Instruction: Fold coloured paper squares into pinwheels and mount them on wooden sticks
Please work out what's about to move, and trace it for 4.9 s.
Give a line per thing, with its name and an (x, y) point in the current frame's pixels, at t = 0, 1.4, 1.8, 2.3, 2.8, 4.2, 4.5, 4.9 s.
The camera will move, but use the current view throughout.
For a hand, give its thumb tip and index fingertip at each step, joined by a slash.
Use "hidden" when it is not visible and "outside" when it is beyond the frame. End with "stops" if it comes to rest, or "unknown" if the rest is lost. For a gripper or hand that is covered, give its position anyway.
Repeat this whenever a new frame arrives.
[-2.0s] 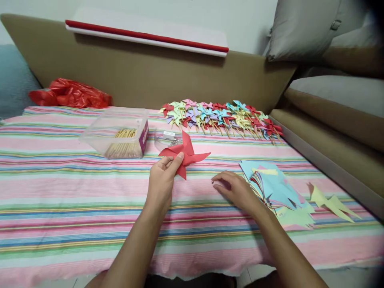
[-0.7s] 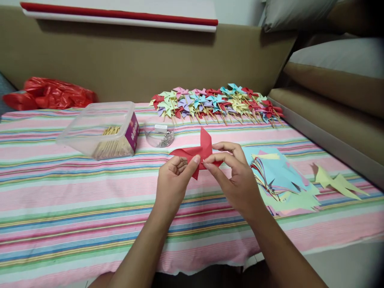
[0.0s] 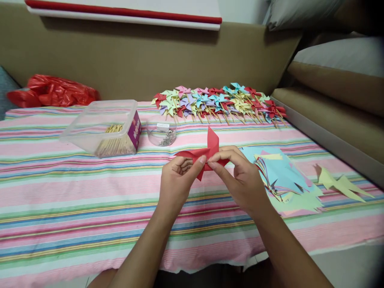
red paper pinwheel: (207, 157) (210, 156) (211, 156) (213, 158) (214, 159) (206, 167) (190, 149) (203, 139)
left hand: (207, 158)/(199, 168) (209, 160)/(198, 174) (210, 162)/(209, 166) (209, 164)/(210, 163) (207, 165)/(209, 163) (198, 167)/(205, 163) (185, 152)/(189, 149) (134, 124)/(136, 128)
right hand: (213, 162)/(210, 163) (214, 160)/(223, 150) (213, 161)/(211, 154) (213, 162)/(211, 155) (213, 162)/(210, 156) (211, 165)/(209, 165) (195, 148)/(191, 151) (204, 138)/(200, 135)

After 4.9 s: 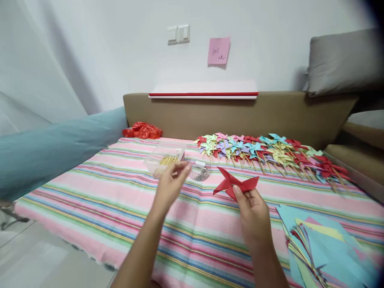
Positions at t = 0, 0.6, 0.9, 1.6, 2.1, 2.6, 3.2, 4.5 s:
red paper pinwheel: (234, 185) (225, 189) (225, 192) (222, 194) (253, 192) (234, 216) (225, 218) (232, 229)
wooden stick: hidden hidden hidden (179, 140) (215, 185) (222, 197) (226, 195) (231, 203)
left hand: (191, 166)/(189, 166) (167, 157)/(165, 154) (173, 160)/(170, 157) (181, 143)/(180, 146) (217, 186)/(218, 191) (223, 200)/(229, 208) (223, 203)/(230, 218) (218, 207)/(216, 209)
right hand: (234, 185)/(233, 180) (234, 184)/(230, 182) (236, 185)/(233, 184) (234, 187)/(231, 186) (257, 190)/(256, 190) (237, 200)/(237, 198) (233, 202)/(230, 199) (237, 205)/(236, 204)

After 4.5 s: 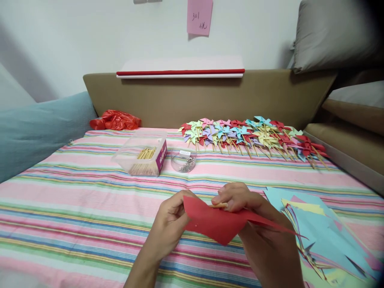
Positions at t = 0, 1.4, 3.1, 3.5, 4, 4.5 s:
red paper pinwheel: (221, 220) (199, 165) (306, 142) hidden hidden hidden
wooden stick: (218, 206) (202, 199) hidden hidden hidden hidden
light blue paper square: (329, 238) (329, 238) (329, 238) (329, 238) (329, 238) (323, 228)
left hand: (202, 209)/(200, 212) (204, 191)/(209, 194) (206, 184)/(215, 194) (220, 188)/(227, 198) (232, 197)/(236, 204) (230, 195)/(237, 205)
right hand: (226, 211)/(225, 211) (222, 186)/(216, 198) (314, 150)/(317, 159) (323, 243)/(306, 215) (323, 253)/(309, 225) (326, 237)/(312, 221)

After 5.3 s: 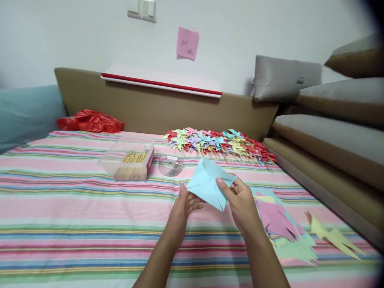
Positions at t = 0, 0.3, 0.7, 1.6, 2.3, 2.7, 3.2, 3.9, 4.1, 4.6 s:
light blue paper square: (209, 183) (206, 196) (208, 196) (204, 188) (206, 188) (206, 189) (205, 189) (211, 203) (214, 196) (217, 189)
left hand: (184, 183)/(203, 186) (204, 194)/(204, 200) (206, 193)/(206, 195) (203, 189)/(201, 186) (207, 195)/(206, 195) (207, 195)/(205, 197) (206, 195)/(202, 200) (211, 206)/(207, 195) (210, 199)/(205, 190) (214, 196)/(216, 194)
right hand: (216, 179)/(215, 176) (209, 193)/(207, 189) (221, 193)/(222, 179) (214, 197)/(210, 199) (211, 197)/(211, 199) (210, 197)/(210, 198) (209, 198)/(210, 197) (211, 203)/(207, 203) (214, 195)/(211, 196) (218, 189)/(215, 187)

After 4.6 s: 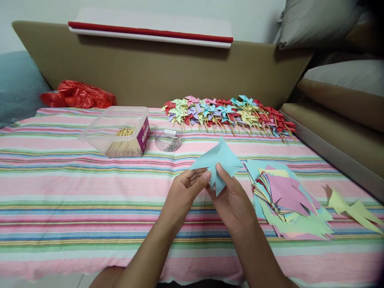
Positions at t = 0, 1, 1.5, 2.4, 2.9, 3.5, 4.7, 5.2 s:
light blue paper square: (216, 164) (208, 165) (191, 163) (201, 163) (202, 163) (204, 164) (201, 166) (212, 179)
left hand: (212, 172)/(214, 169) (208, 169)/(203, 176) (190, 161)/(188, 168) (205, 168)/(199, 177) (203, 168)/(198, 176) (206, 169)/(201, 177) (202, 168)/(194, 181) (211, 181)/(200, 190)
right hand: (217, 163)/(214, 161) (213, 166)/(208, 165) (205, 181)/(200, 175) (209, 171)/(209, 172) (208, 173)/(208, 174) (210, 173)/(209, 174) (215, 175)/(225, 155) (212, 182)/(205, 180)

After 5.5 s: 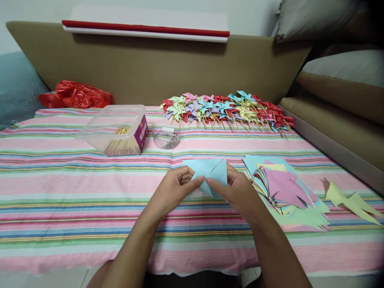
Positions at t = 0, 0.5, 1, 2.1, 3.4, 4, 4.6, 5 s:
light blue paper square: (208, 175) (211, 161) (205, 162) (189, 160) (201, 161) (201, 161) (196, 161) (196, 163)
left hand: (206, 176)/(200, 184) (210, 169)/(202, 169) (204, 165)/(200, 176) (188, 158)/(186, 167) (203, 165)/(195, 180) (203, 166)/(197, 180) (196, 163)/(193, 172) (195, 164)/(194, 174)
right hand: (207, 178)/(205, 176) (209, 164)/(207, 162) (206, 166)/(206, 159) (201, 175)/(200, 174) (205, 170)/(208, 171) (205, 169)/(207, 171) (198, 176)/(202, 173) (200, 175)/(204, 176)

